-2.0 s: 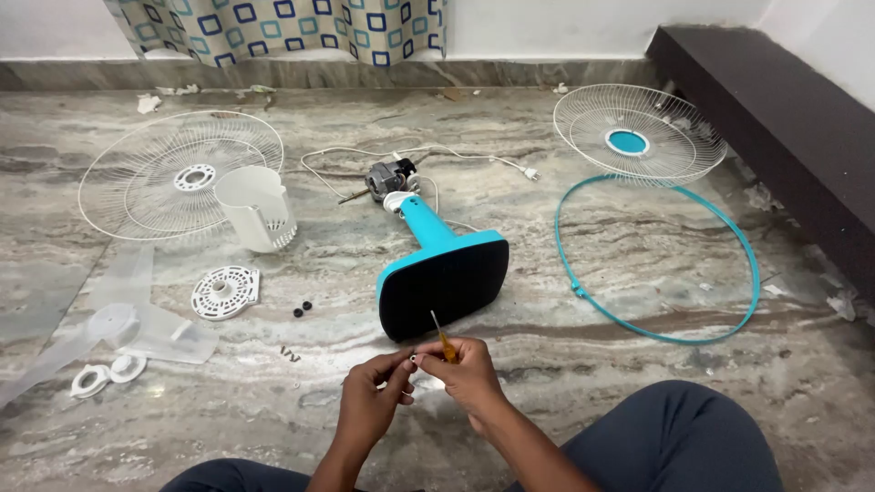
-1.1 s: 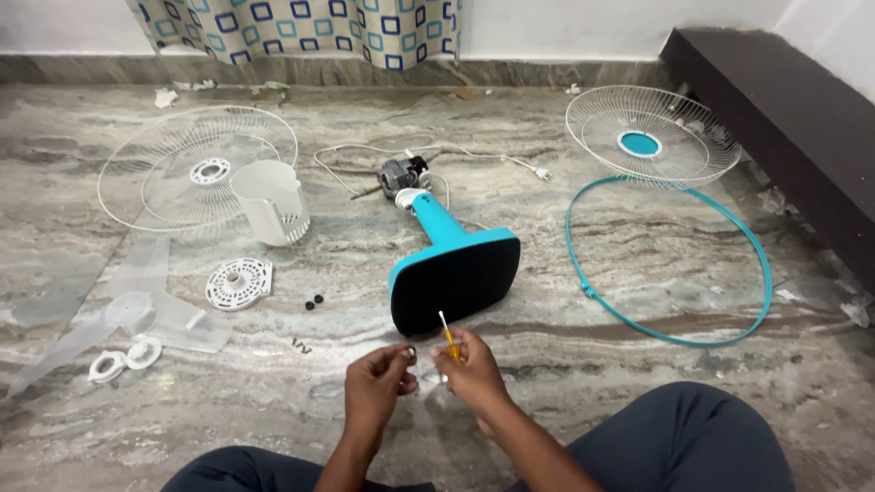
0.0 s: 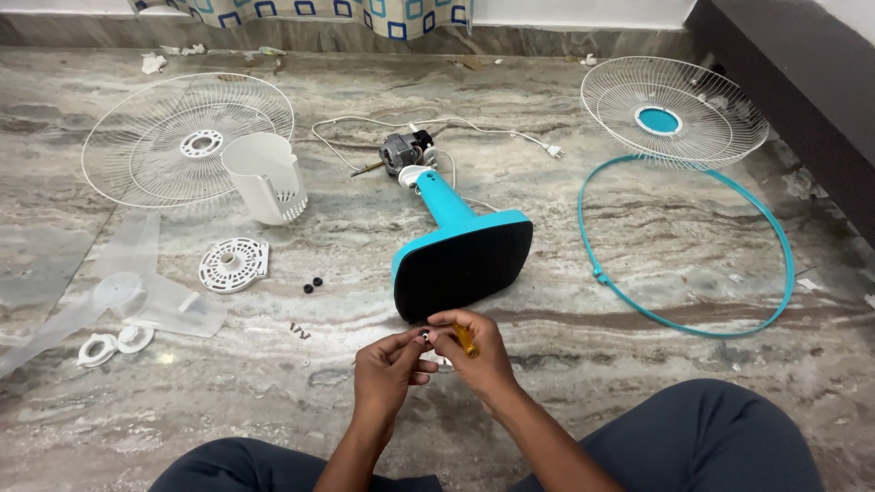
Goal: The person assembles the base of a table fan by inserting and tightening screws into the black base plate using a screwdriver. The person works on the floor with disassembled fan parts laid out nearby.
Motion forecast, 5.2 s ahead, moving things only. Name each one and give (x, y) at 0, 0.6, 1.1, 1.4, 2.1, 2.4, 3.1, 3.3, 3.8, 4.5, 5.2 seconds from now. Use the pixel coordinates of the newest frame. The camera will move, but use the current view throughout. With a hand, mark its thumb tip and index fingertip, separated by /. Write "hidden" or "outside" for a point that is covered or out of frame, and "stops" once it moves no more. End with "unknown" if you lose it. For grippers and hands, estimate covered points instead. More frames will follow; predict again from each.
yellow-handled screwdriver: (462, 336) (466, 332) (465, 332) (466, 329) (460, 330) (476, 312) (454, 330) (449, 334) stops
small black rubber foot: (425, 336) (424, 339) (422, 337) (423, 335) (420, 336) (411, 334) stops
left hand: (419, 339)/(428, 333) (422, 340)/(426, 334) (417, 336)/(422, 332) (419, 334)/(422, 330) (429, 349)/(427, 323) (422, 338)/(413, 321) stops
right hand: (431, 335)/(429, 324) (432, 335)/(432, 326) (429, 335)/(431, 328) (428, 335)/(430, 325) (426, 334)/(434, 324) (455, 296)/(437, 304) (427, 332)/(431, 332) (430, 336)/(427, 330) (431, 341)/(424, 333) stops

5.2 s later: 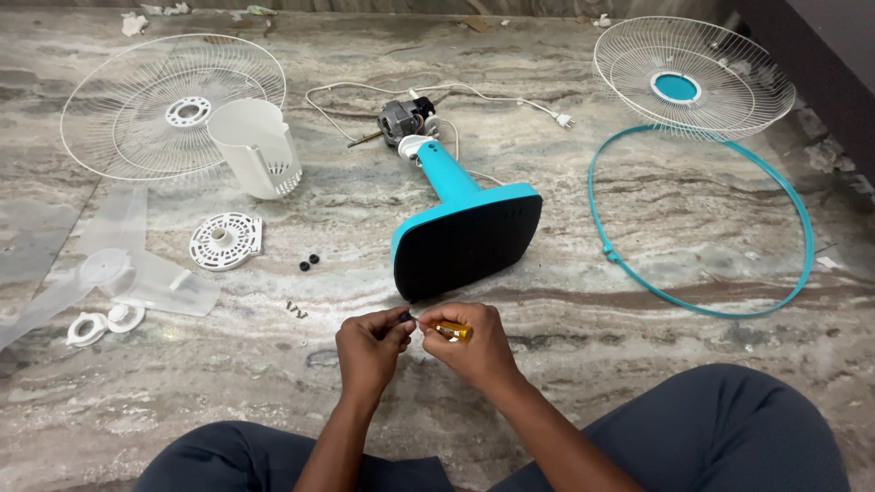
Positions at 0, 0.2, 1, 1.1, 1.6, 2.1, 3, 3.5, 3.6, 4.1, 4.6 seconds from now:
yellow-handled screwdriver: (446, 327) (446, 327) (448, 323) (448, 324) (451, 323) (451, 321) (448, 316) (453, 316) (452, 317) (461, 311) (451, 322)
right hand: (426, 333)/(421, 321) (425, 330)/(423, 316) (424, 325)/(422, 317) (424, 325)/(422, 317) (423, 325)/(422, 317) (427, 322)/(427, 314) (424, 317)/(425, 314) (425, 321)/(428, 318) (424, 321)/(427, 318) (435, 310)/(434, 310) (426, 323)/(423, 315)

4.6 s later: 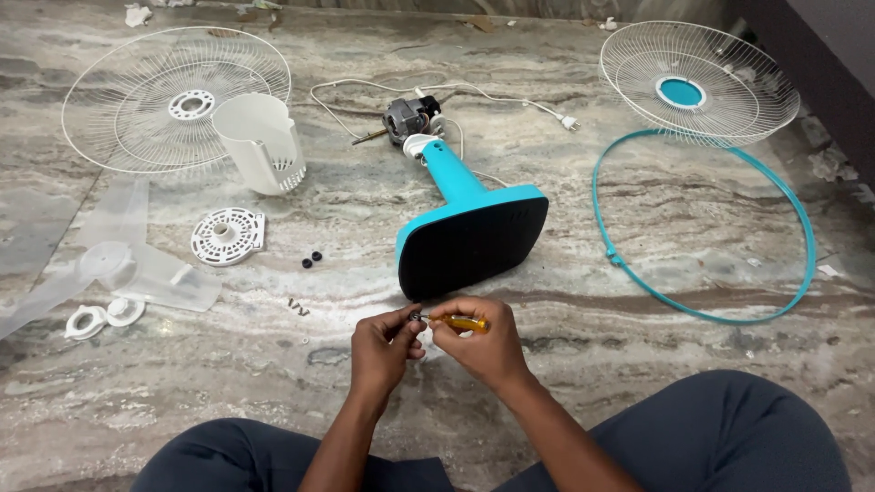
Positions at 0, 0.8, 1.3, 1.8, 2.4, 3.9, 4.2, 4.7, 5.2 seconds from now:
yellow-handled screwdriver: (459, 323) (466, 311) (459, 322) (452, 326) (504, 304) (431, 342) (468, 302) (463, 304) (460, 305)
small black rubber foot: (416, 317) (406, 310) (407, 309) (411, 310) (394, 311) (391, 311) (406, 308) (418, 308) (422, 313)
left hand: (419, 319)/(419, 304) (414, 316)/(409, 306) (409, 312)/(411, 301) (409, 312)/(413, 308) (392, 310)/(392, 309) (388, 312)/(393, 298) (404, 313)/(412, 294) (416, 310)/(424, 301) (422, 315)/(421, 300)
right hand: (434, 324)/(431, 315) (443, 309)/(442, 307) (433, 318)/(433, 311) (428, 322)/(432, 312) (488, 298)/(474, 314) (429, 352)/(431, 351) (435, 313)/(438, 306) stops

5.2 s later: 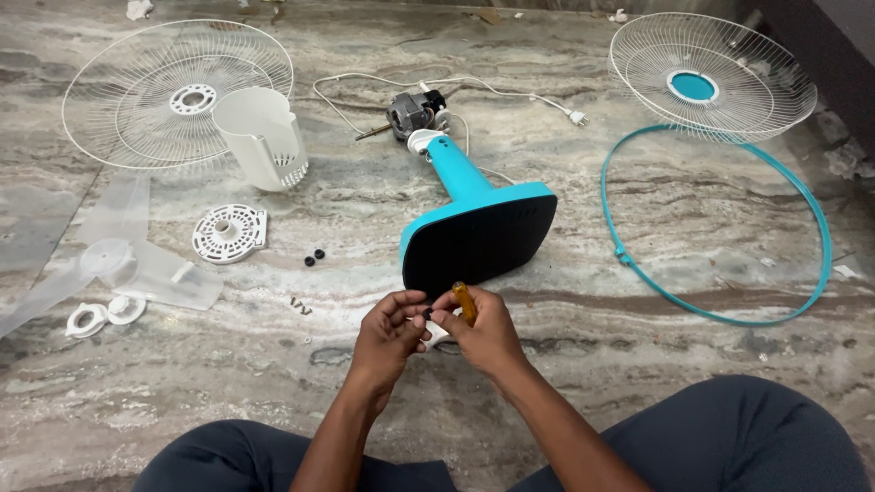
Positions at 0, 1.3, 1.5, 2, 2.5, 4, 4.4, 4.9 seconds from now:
yellow-handled screwdriver: (465, 305) (511, 285) (509, 286) (474, 302) (469, 303) (467, 309) (504, 278) (476, 249)
small black rubber foot: (425, 313) (481, 282) (481, 287) (437, 311) (435, 311) (433, 313) (462, 278) (433, 237)
small metal screw: hidden (365, 305) (379, 309) (431, 314) hidden hidden hidden hidden
left hand: (425, 315)/(425, 299) (385, 301)/(379, 300) (398, 308)/(394, 307) (440, 318)/(439, 307) (433, 315)/(435, 310) (428, 317)/(430, 306) (391, 273)/(376, 241) (414, 243)/(411, 215)
right hand: (433, 314)/(437, 310) (476, 285)/(478, 285) (479, 287)/(479, 285) (441, 312)/(443, 308) (438, 310)/(439, 308) (437, 314)/(439, 310) (463, 280)/(465, 278) (442, 242)/(443, 234)

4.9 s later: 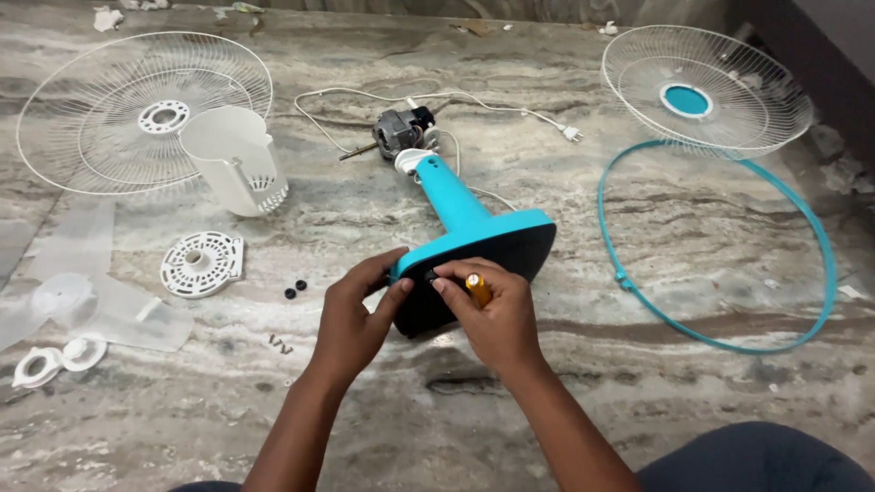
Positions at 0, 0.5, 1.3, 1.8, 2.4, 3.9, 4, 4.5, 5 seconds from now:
yellow-handled screwdriver: (479, 290) (467, 304) (465, 298) (472, 292) (480, 284) (456, 329) stops
small black rubber foot: (431, 277) (421, 280) stops
right hand: (441, 283)/(441, 273) (430, 288)/(428, 274) (429, 283)/(429, 271) (429, 283)/(436, 278) (466, 287)/(465, 283) (455, 338)/(460, 320) stops

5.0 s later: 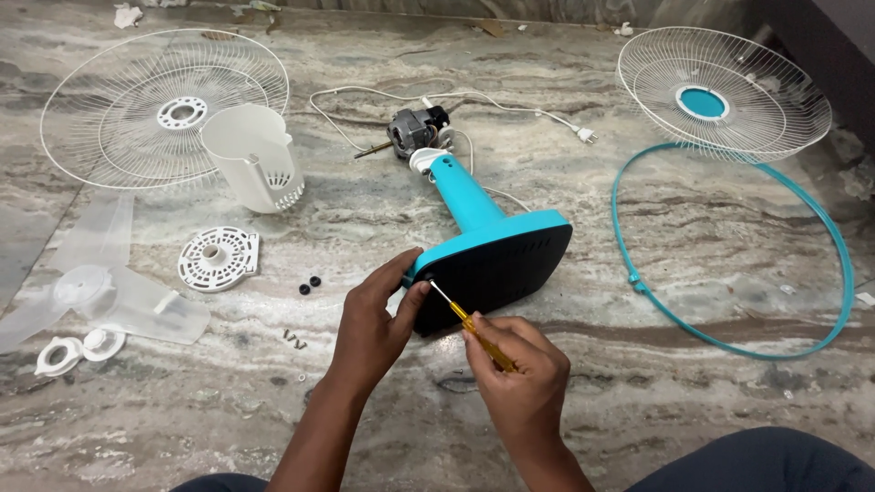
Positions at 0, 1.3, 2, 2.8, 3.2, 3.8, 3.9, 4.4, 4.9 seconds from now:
yellow-handled screwdriver: (472, 325) (453, 325) (457, 331) (460, 328) (457, 315) (454, 319) (453, 318) (460, 333) (451, 320)
right hand: (469, 334)/(474, 316) (449, 338)/(462, 320) (454, 342)/(462, 322) (457, 336)/(463, 313) (463, 315)/(463, 339) (458, 333)/(464, 318) (455, 331)/(463, 320) (455, 342)/(468, 340) (457, 330)/(459, 343)

